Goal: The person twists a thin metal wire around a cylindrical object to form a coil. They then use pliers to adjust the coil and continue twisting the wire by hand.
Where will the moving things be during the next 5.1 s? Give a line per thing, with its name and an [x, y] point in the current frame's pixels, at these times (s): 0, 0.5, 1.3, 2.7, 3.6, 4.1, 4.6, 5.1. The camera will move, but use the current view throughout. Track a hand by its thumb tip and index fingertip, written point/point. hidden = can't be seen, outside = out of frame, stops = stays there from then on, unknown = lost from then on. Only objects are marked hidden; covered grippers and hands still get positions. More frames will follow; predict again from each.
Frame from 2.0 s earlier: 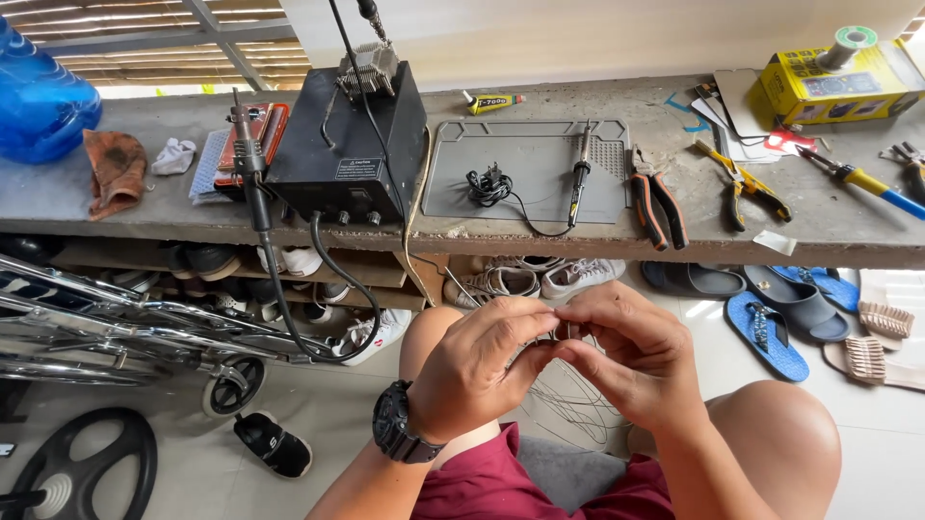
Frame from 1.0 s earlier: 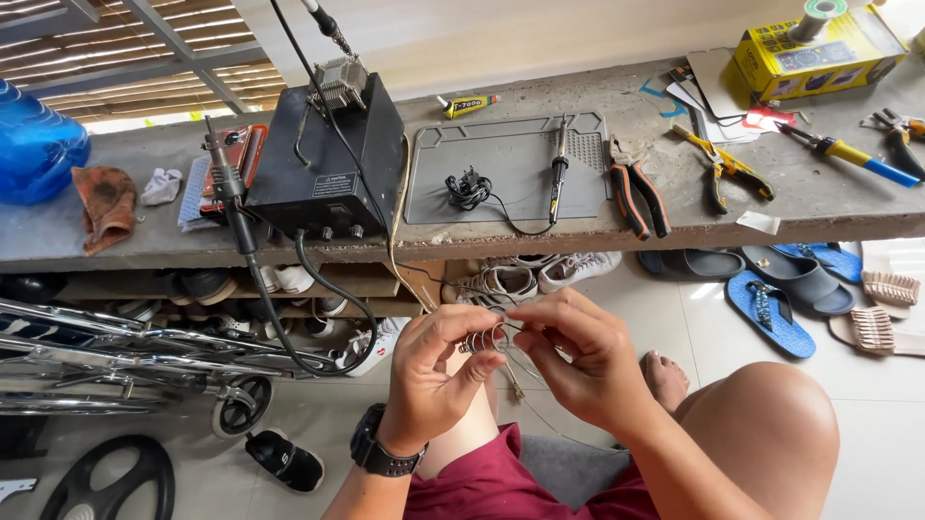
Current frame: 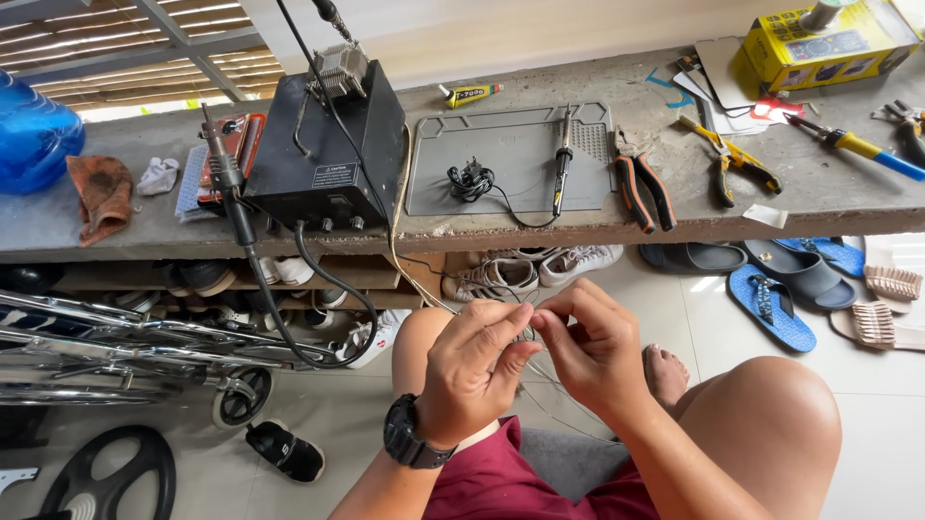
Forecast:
thin silver wire coil: [525, 331] [525, 324] [521, 320] [534, 308] [529, 324] [523, 338] [521, 318] [518, 308]
left hand: [533, 344]/[531, 309] [526, 334]/[521, 308] [534, 337]/[537, 293] [538, 318]/[538, 284] [531, 340]/[534, 294] [550, 359]/[545, 301] [536, 335]/[539, 295] [527, 327]/[530, 284]
right hand: [535, 313]/[540, 325] [538, 308]/[534, 315] [545, 304]/[543, 306] [557, 301]/[553, 302] [560, 305]/[544, 301] [562, 318]/[539, 315] [550, 311]/[546, 301] [550, 305]/[542, 300]

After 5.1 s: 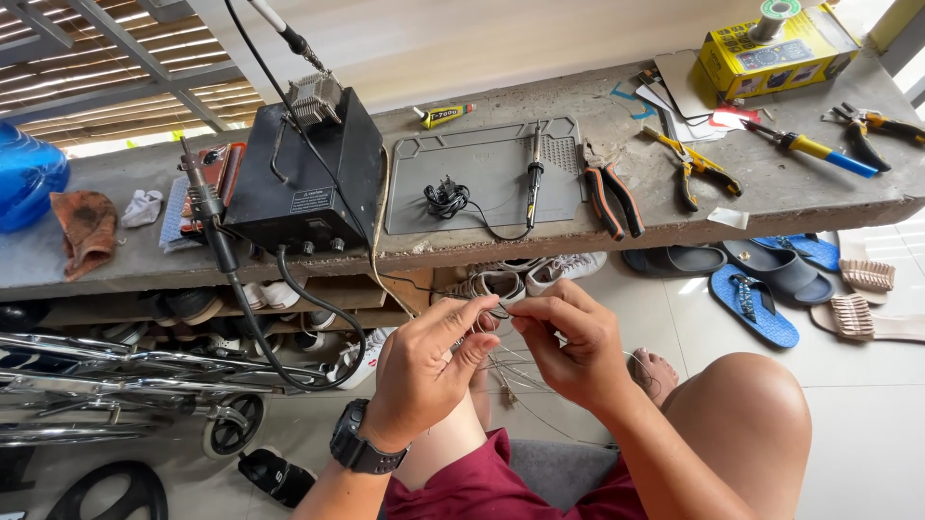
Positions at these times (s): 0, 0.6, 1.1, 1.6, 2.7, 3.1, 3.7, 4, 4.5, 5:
thin silver wire coil: [487, 321] [510, 322] [507, 304] [515, 303] [498, 307] [508, 305] [501, 300] [491, 305] [502, 312] [524, 318]
left hand: [495, 339]/[497, 297] [516, 333]/[514, 295] [512, 315]/[506, 277] [522, 312]/[517, 278] [512, 316]/[515, 277] [517, 316]/[516, 279] [512, 310]/[510, 272] [516, 341]/[508, 267] [517, 316]/[527, 289] [530, 331]/[538, 291]
right hand: [519, 316]/[510, 311] [514, 306]/[533, 326] [527, 296]/[521, 292] [532, 289]/[527, 291] [527, 300]/[519, 296] [528, 299]/[520, 295] [535, 304]/[516, 291] [543, 300]/[526, 288] [531, 308]/[524, 303] [537, 304]/[532, 302]

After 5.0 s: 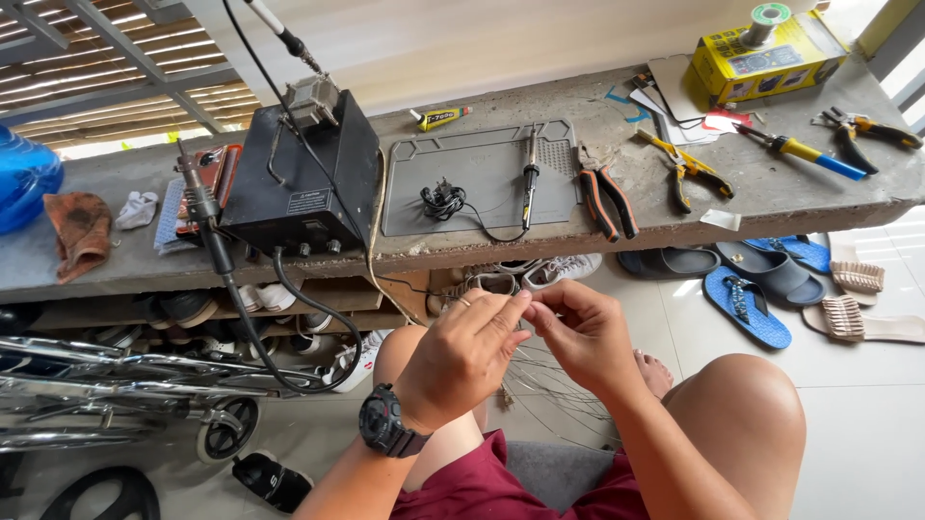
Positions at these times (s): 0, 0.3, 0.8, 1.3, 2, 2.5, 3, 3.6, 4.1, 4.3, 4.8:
thin silver wire coil: [519, 318] [505, 312] [511, 311] [507, 310] [510, 308] [498, 325] [485, 315] [514, 319] [516, 311] stops
left hand: [525, 331]/[533, 291] [517, 322]/[518, 279] [520, 322]/[516, 282] [522, 319]/[526, 277] [523, 319]/[523, 286] [530, 356]/[519, 278] [504, 312]/[517, 282] [523, 325]/[532, 293] [525, 323]/[525, 287] [527, 328]/[523, 292] [534, 348]/[508, 256]

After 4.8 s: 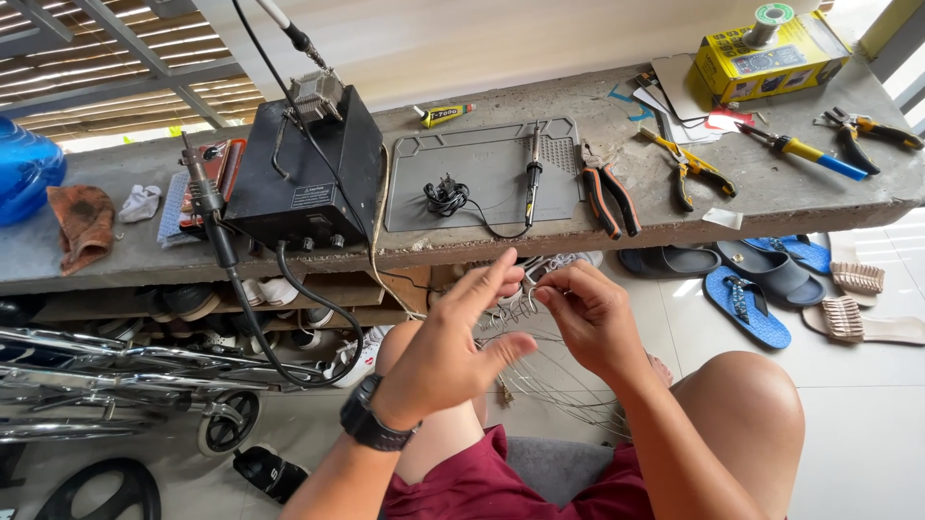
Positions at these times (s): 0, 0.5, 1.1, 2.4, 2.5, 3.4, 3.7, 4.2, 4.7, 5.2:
thin silver wire coil: [513, 306] [502, 307] [506, 297] [525, 302] [532, 307] [508, 313] [509, 306] [519, 294] [514, 299] [501, 327]
left hand: [538, 341]/[513, 249] [518, 313]/[531, 279] [512, 311]/[517, 279] [370, 331]/[372, 281] [392, 314]/[405, 283] [528, 318]/[538, 290] [523, 312]/[529, 284] [525, 308]/[520, 271] [530, 306]/[523, 268] [508, 288]/[539, 323]
right hand: [541, 284]/[537, 287] [532, 296]/[525, 290] [530, 295]/[523, 295] [566, 285]/[563, 290] [570, 285]/[559, 292] [543, 299]/[531, 298] [545, 295]/[533, 299] [548, 292]/[531, 292] [548, 289]/[529, 284] [537, 295]/[524, 301]

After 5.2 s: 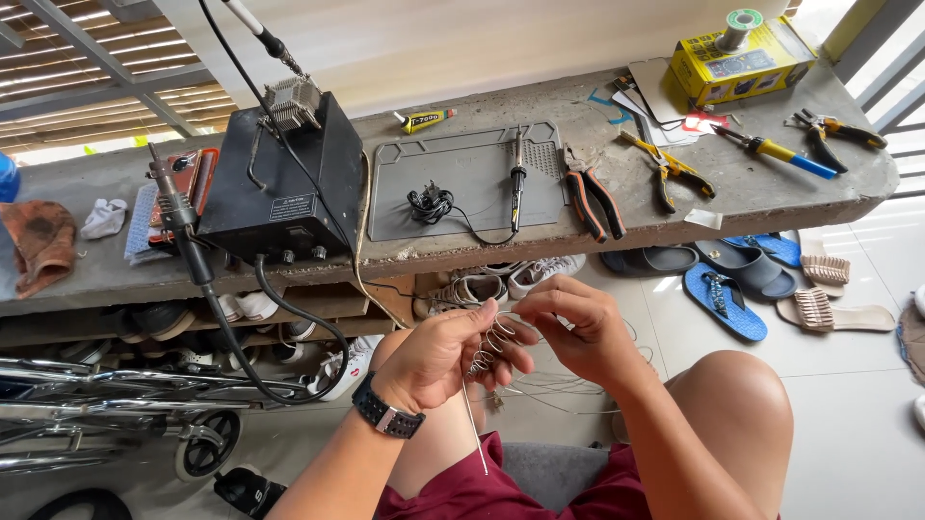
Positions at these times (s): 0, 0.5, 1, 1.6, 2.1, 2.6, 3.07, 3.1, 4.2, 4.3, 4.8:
thin silver wire coil: [491, 341] [492, 328] [498, 314] [503, 307] [504, 320] [481, 310] [470, 317] [470, 317] [475, 326] [475, 325] [487, 316]
left hand: [497, 301]/[530, 335] [497, 292]/[521, 315] [504, 315]/[514, 292] [521, 312]/[521, 279] [492, 311]/[519, 287] [479, 310]/[496, 287] [491, 318]/[493, 283] [491, 318]/[492, 283] [509, 329]/[503, 286] [508, 327]/[502, 292] [516, 317]/[505, 284]
right hand: [526, 307]/[515, 314] [531, 302]/[520, 311] [532, 303]/[520, 306] [535, 297]/[521, 294] [536, 298]/[520, 301] [528, 304]/[514, 313] [526, 308]/[509, 312] stops

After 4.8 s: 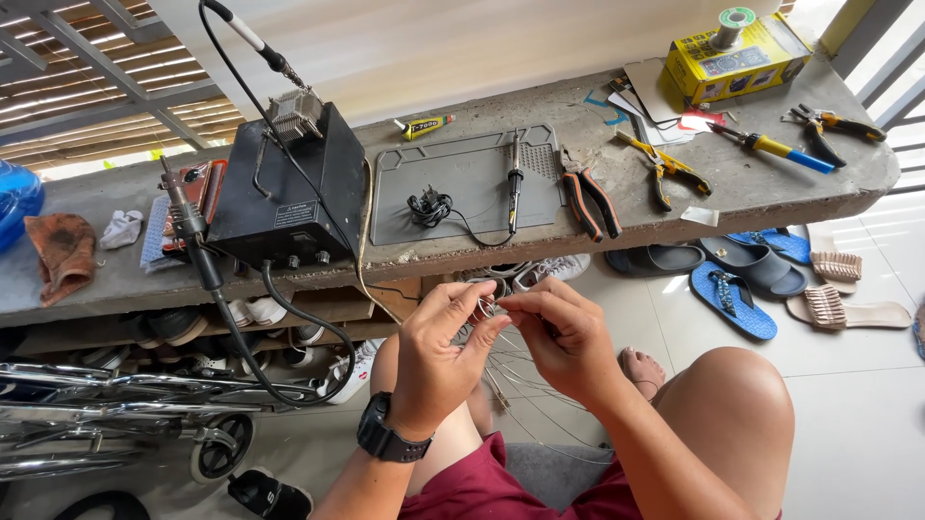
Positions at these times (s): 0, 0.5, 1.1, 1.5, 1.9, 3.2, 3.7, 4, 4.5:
thin silver wire coil: [478, 313] [496, 312] [506, 294] [498, 287] [508, 298] [520, 315] [496, 288] [481, 301] [501, 306]
left hand: [505, 314]/[494, 282] [468, 287]/[496, 263] [484, 323]/[491, 305] [487, 313]/[480, 294] [505, 323]/[499, 303] [526, 327]/[522, 317] [477, 308]/[466, 282] [473, 287]/[488, 271] [500, 316]/[518, 304]
right hand: [515, 306]/[499, 305] [539, 289]/[525, 285] [549, 286]/[530, 271] [538, 286]/[519, 258] [533, 292]/[528, 262] [548, 289]/[538, 259] [532, 291]/[537, 266] [493, 323]/[487, 288] [582, 199]/[583, 190]

